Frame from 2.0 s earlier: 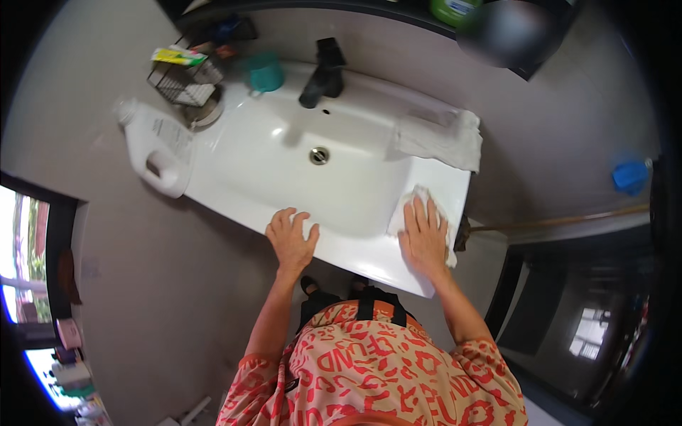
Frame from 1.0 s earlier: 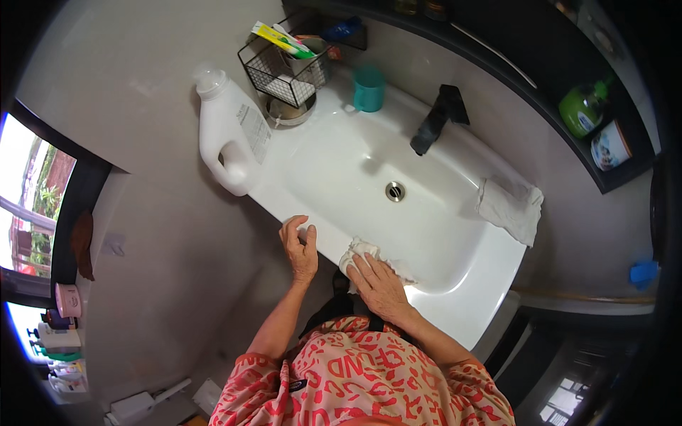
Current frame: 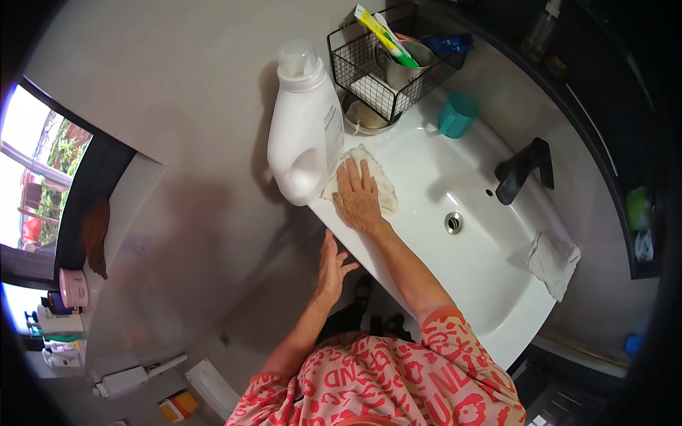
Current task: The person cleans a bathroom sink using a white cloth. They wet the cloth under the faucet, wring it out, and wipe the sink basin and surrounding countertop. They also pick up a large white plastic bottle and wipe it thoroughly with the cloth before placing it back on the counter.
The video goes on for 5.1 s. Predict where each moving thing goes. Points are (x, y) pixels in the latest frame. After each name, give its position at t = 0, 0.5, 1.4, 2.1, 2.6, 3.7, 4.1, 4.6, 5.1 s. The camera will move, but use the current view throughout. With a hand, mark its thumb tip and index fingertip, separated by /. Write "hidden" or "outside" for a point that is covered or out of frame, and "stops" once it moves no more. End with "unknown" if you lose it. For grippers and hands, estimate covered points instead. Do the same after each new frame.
white cleaning cloth: (362, 181) (383, 248) (512, 320) (525, 299) (488, 330) (460, 284) (435, 262) (443, 252) (447, 236)
left hand: (329, 239)/(331, 230) (342, 260)/(360, 247) (424, 299)/(419, 284) (437, 301)/(436, 291) (440, 303)/(437, 291) (413, 273)/(417, 262) (418, 268)/(420, 250) (447, 246)/(445, 232) (445, 229)/(443, 214)
right hand: (335, 197)/(342, 169) (362, 280)/(354, 257) (508, 326)/(520, 311) (505, 309)/(517, 292) (468, 353)/(473, 338) (446, 298)/(451, 281) (421, 277)/(421, 260) (445, 264)/(464, 237) (551, 184)/(541, 191)

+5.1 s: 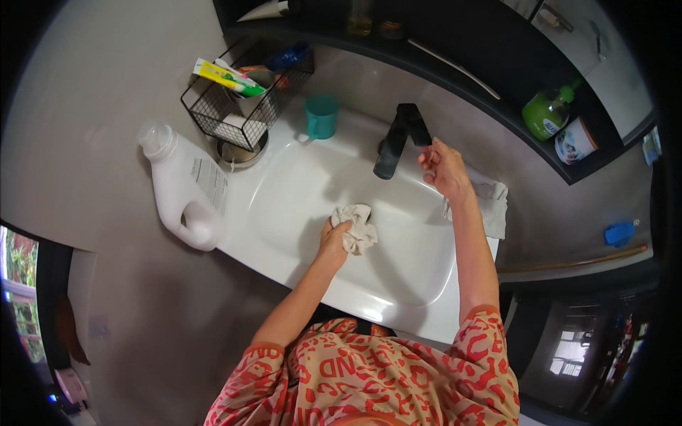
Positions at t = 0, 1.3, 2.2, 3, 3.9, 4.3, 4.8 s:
white cleaning cloth: (355, 228) (369, 201) (373, 201) (364, 202) (366, 203) (366, 202) (368, 213)
left hand: (350, 223)/(345, 210) (349, 190)/(350, 188) (360, 184)/(372, 188) (365, 188)/(377, 192) (361, 187)/(361, 184) (351, 188)/(350, 190) (366, 192)/(372, 199)
right hand: (434, 140)/(427, 150) (392, 196)/(392, 191) (393, 181)/(386, 182) (358, 190)/(365, 194) (386, 188)/(381, 195) (381, 191)/(379, 191) (374, 183)/(376, 189)

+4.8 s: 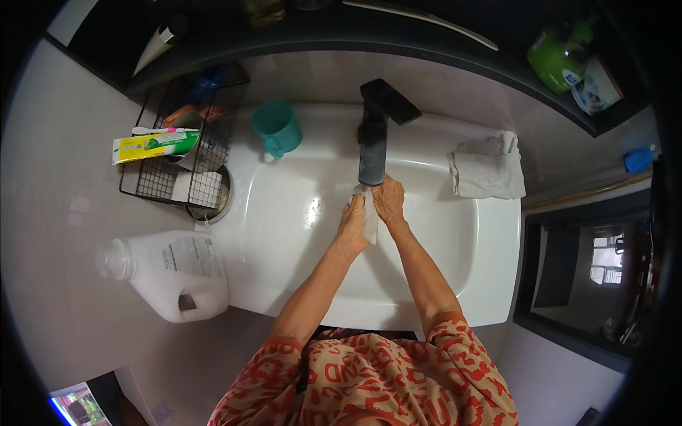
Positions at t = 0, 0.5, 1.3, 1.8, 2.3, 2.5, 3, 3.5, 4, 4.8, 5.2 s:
white cleaning cloth: (369, 213) (363, 209) (361, 213) (358, 207) (356, 215) (359, 206) (337, 216) (348, 222) (336, 238) (336, 242) (350, 219)
left hand: (358, 190)/(368, 194) (342, 185)/(360, 188) (338, 200)/(334, 203) (346, 195)/(358, 198) (333, 197)/(346, 199) (317, 202)/(319, 205) (335, 197)/(351, 200) (333, 201)/(350, 206) (323, 224)/(323, 229) (324, 233)/(322, 222) (333, 213)/(328, 217)
right hand: (364, 179)/(368, 183) (381, 186)/(383, 189) (382, 208)/(392, 202) (337, 211)/(346, 215) (370, 200)/(374, 204) (391, 199)/(401, 197) (322, 226)/(332, 229) (345, 215)/(352, 221) (368, 230)/(362, 214) (351, 245)/(354, 238) (367, 223)/(371, 215)

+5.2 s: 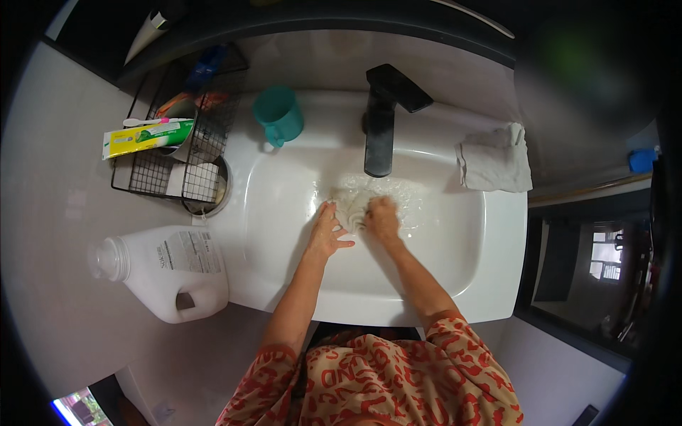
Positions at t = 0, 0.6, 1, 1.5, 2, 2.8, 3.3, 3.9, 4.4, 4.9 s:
white cleaning cloth: (351, 210) (340, 236) (351, 219) (322, 232) (331, 240) (329, 239) (324, 242) stops
left hand: (333, 204)/(328, 208) (332, 208)/(345, 209) (325, 205)/(333, 214) (316, 207)/(330, 213) (315, 218)/(331, 218) (313, 218)/(328, 220) (311, 221)/(321, 224) (311, 223)/(322, 225) (313, 222)/(324, 224) (322, 225)/(326, 223)
right hand: (369, 213)/(373, 205) (324, 208)/(333, 215) (377, 199)/(384, 200) (307, 246)/(305, 241) (337, 222)/(337, 215) (357, 230)/(359, 211) (365, 208)/(363, 200) (366, 208)/(364, 202) (366, 223)/(366, 215) (376, 236)/(372, 226)

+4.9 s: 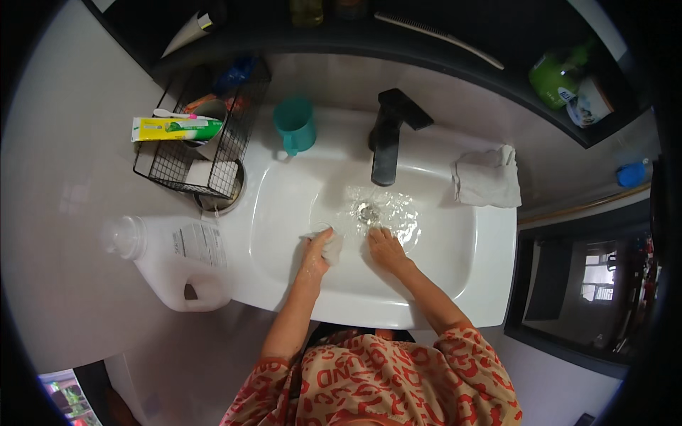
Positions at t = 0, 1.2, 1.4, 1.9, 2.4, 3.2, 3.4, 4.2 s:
white cleaning cloth: (326, 246) (368, 241) (379, 246) (386, 239) (384, 243) (386, 248) (381, 238) (387, 219)
left hand: (327, 233)/(331, 232) (353, 220)/(371, 222) (375, 230)/(382, 225) (399, 250)/(395, 252) (395, 252)/(383, 253) (390, 274)/(383, 272) (402, 273)/(396, 261) (388, 222)/(375, 219)
right hand: (376, 248)/(373, 239) (377, 228)/(370, 222) (385, 230)/(373, 219) (376, 219)/(380, 230) (375, 215)/(378, 223) (393, 270)/(372, 250) (392, 251)/(375, 229) (402, 218)/(402, 216)

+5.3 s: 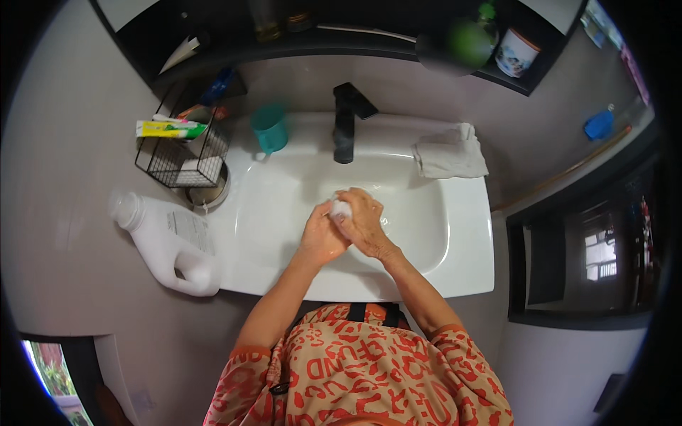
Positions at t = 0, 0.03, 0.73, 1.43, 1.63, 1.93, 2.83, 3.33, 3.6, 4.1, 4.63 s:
white cleaning cloth: (341, 211) (341, 213) (330, 234) (352, 210) (362, 209) (373, 189) (371, 215) (368, 239) (377, 227) (357, 183) (365, 194)
left hand: (339, 204)/(353, 201) (338, 205)/(352, 203) (338, 250)/(342, 245) (374, 239)/(363, 225) (382, 231)/(373, 220) (374, 199)/(365, 198) (359, 216)/(357, 211) (388, 237)/(394, 227) (396, 235)/(391, 237) (348, 194)/(346, 196) (351, 189)/(348, 188)
right hand: (340, 219)/(343, 198) (338, 223)/(340, 201) (344, 245)/(325, 223) (357, 210)/(339, 194) (369, 203)/(367, 193) (385, 186)/(387, 184) (377, 225)/(375, 216) (378, 221)/(369, 215) (378, 215)/(366, 210) (373, 181)/(373, 178) (368, 202)/(368, 198)

